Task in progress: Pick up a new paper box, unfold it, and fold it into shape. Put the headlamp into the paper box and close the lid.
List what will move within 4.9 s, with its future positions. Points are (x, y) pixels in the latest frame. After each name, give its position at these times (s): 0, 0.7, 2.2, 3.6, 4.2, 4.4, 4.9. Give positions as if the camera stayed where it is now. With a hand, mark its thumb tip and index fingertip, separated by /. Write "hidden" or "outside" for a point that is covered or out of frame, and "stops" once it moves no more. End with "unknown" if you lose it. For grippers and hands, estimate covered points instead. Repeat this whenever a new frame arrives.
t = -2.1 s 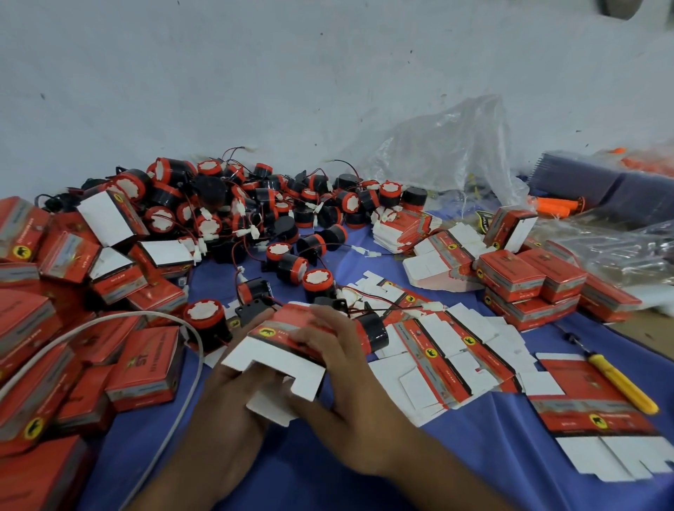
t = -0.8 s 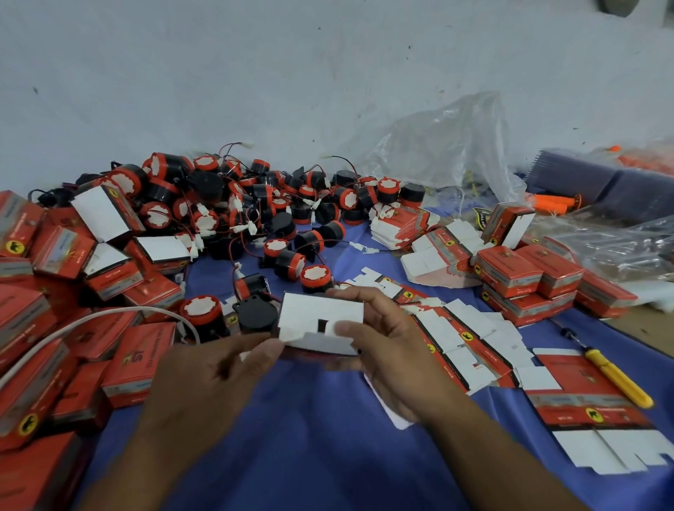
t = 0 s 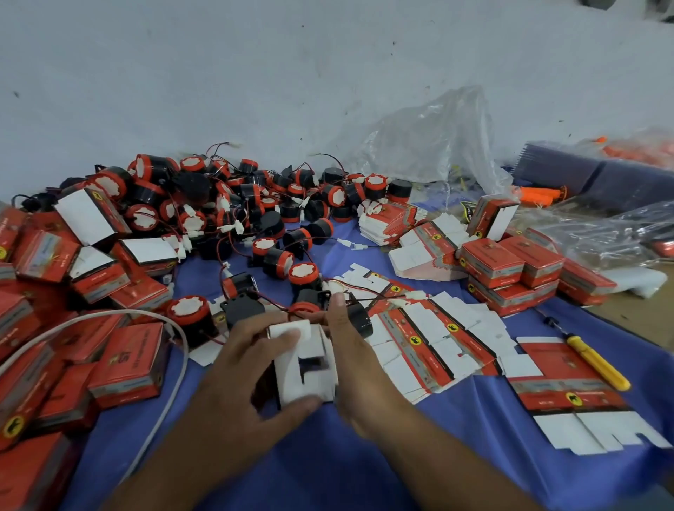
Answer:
red and white paper box: (301, 363) (294, 359) (290, 360) (283, 347) (297, 357) (301, 361) (300, 367)
red and black headlamp: (357, 319) (357, 319) (357, 319) (357, 319) (373, 304) (430, 267) (319, 345)
left hand: (316, 395)/(304, 329) (314, 392)/(284, 309) (314, 397)/(290, 316) (278, 374)/(264, 363) (293, 391)/(270, 331) (298, 398)/(273, 329) (304, 399)/(286, 336)
right hand: (328, 297)/(288, 320) (292, 355)/(289, 305) (289, 344)/(291, 300) (306, 352)/(321, 348) (355, 315)/(367, 283) (436, 253)/(434, 237) (319, 363)/(314, 331)

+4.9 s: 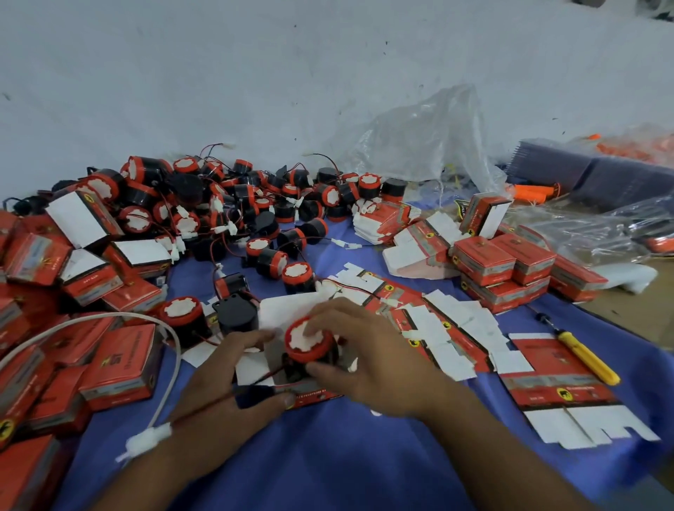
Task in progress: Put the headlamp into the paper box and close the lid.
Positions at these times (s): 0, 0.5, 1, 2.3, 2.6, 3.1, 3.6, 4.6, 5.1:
red and white paper box: (292, 367) (296, 365) (293, 363) (287, 351) (301, 369) (292, 373) (295, 376) (297, 384) (293, 383)
red and black headlamp: (309, 345) (307, 350) (313, 361) hidden (313, 366) hidden hidden hidden hidden
left hand: (295, 398)/(277, 335) (275, 360)/(291, 362) (279, 372)/(286, 373) (282, 361)/(280, 341) (291, 369)/(292, 355) (282, 368)/(267, 318) (288, 380)/(292, 342) (276, 373)/(289, 347) (279, 383)/(289, 353)
right hand: (311, 362)/(305, 331) (305, 364)/(298, 344) (302, 359)/(308, 351) (286, 378)/(288, 389) (327, 335)/(319, 328) (300, 362)/(287, 336) (304, 378)/(294, 339) (306, 355)/(291, 340) (304, 370)/(286, 349)

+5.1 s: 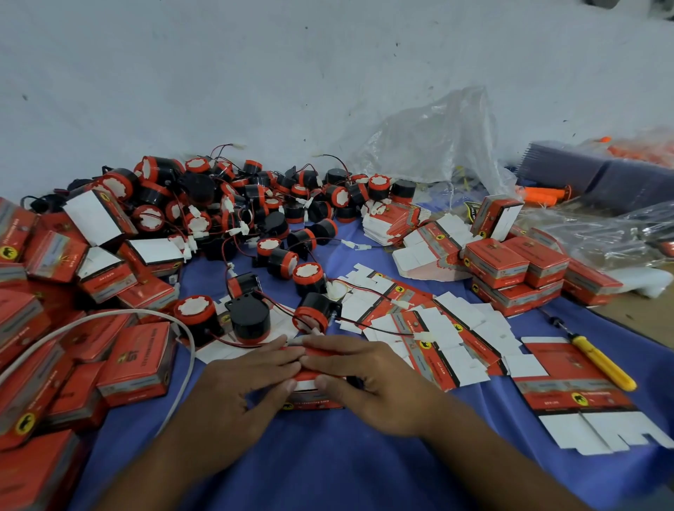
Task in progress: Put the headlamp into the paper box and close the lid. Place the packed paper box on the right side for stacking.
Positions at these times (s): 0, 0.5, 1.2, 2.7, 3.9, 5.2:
red and white paper box: (306, 382) (305, 380) (316, 372) (289, 390) (281, 378) (287, 381)
left hand: (294, 382)/(303, 353) (294, 382)/(302, 349) (291, 384)/(304, 349) (289, 383)/(295, 343) (277, 369)/(289, 337) (294, 391)/(294, 333)
right hand: (318, 370)/(300, 349) (317, 367)/(304, 346) (321, 377)/(311, 335) (301, 350)/(301, 347) (284, 401)/(286, 332) (298, 355)/(297, 342)

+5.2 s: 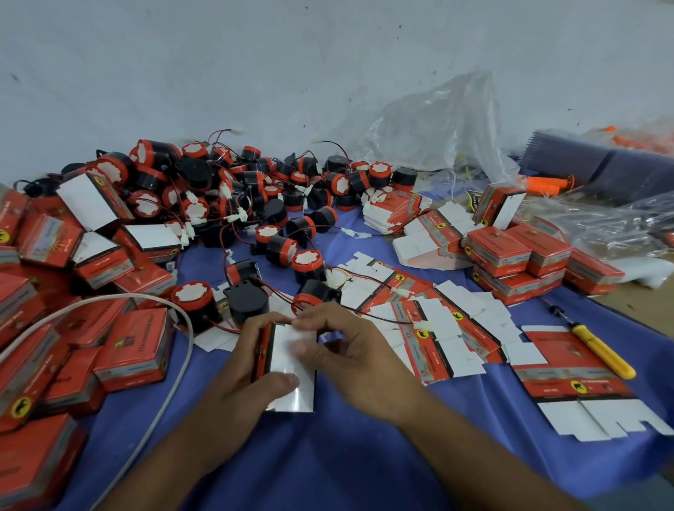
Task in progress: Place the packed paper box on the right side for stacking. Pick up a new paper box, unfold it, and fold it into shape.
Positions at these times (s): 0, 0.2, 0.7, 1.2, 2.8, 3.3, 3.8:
red and white paper box: (285, 367) (279, 360) (407, 246) (519, 221) stops
red and white paper box: (419, 343) (419, 343) (419, 343) (419, 343) (278, 335) (288, 349) (308, 345)
left hand: (293, 377)/(293, 320) (283, 362)/(285, 319) (281, 334)/(261, 294) (299, 366)/(304, 338) unknown
right hand: (297, 341)/(296, 328) (268, 422)/(275, 317) (377, 265)/(401, 228) (522, 246)/(566, 231) (274, 406)/(280, 304) (294, 417)/(295, 290) (330, 280)/(309, 296)

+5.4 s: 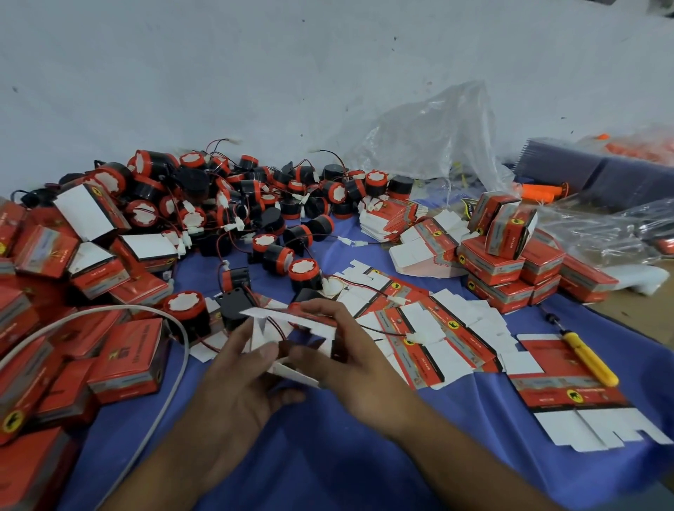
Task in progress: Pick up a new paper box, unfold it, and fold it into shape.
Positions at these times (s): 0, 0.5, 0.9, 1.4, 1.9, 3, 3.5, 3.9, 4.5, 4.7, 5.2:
red and white paper box: (290, 339) (269, 335) (281, 332) (294, 338) (257, 344) (284, 340) (276, 334) (311, 315) (302, 363) (287, 360) (281, 358)
right hand: (293, 350)/(298, 310) (276, 373)/(285, 302) (284, 354)/(304, 302) (295, 342)/(305, 305) (263, 381)/(276, 311) (295, 335)/(290, 311) (290, 338)/(305, 288) (312, 319)/(329, 272) (306, 356)/(292, 315) (292, 357)/(294, 296) (292, 336)/(284, 291)

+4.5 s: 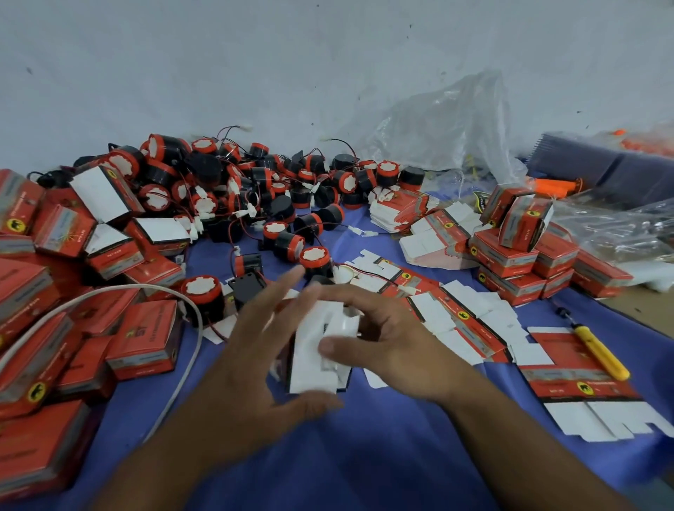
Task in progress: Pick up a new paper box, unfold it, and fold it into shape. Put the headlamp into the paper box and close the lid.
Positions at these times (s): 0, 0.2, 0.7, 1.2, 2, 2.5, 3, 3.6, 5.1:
red and white paper box: (317, 346) (303, 341) (297, 340) (295, 345) (303, 348) (303, 351) (303, 352) (300, 348) (309, 343)
left hand: (340, 394)/(320, 285) (334, 377)/(306, 277) (330, 360)/(305, 291) (325, 366)/(295, 288) (329, 371)/(304, 296) (330, 374)/(301, 304) (330, 371)/(299, 303) (333, 364)/(294, 298) (311, 369)/(295, 348)
right hand: (321, 339)/(307, 298) (308, 339)/(310, 279) (308, 319)/(300, 274) (297, 320)/(299, 296) (313, 341)/(300, 284) (300, 344)/(293, 283) (298, 347)/(294, 282) (299, 315)/(313, 262) (313, 337)/(339, 352)

